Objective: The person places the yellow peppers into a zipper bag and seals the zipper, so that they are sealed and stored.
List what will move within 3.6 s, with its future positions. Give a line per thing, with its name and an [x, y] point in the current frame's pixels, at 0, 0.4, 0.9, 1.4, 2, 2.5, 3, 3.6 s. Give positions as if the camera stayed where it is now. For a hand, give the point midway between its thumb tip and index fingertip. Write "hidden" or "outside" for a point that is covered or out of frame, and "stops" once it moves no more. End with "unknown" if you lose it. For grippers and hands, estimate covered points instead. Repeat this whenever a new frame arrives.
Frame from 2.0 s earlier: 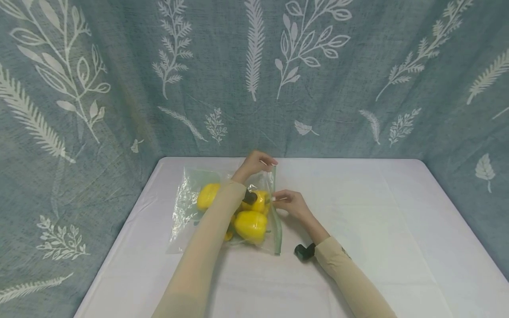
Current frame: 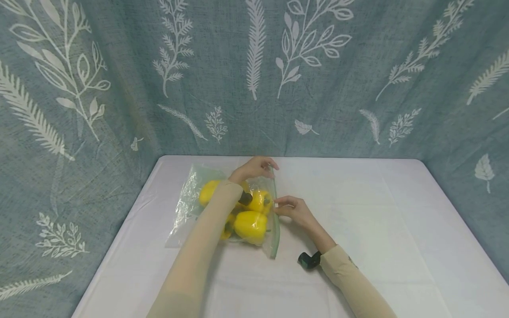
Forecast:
left hand: [265, 173] [265, 172] [264, 171] [263, 168] [262, 167] [259, 165] [259, 164] [263, 166]
right hand: [265, 204] [264, 206] [264, 208] [263, 212] [264, 217] [265, 225] [266, 234] [267, 241]

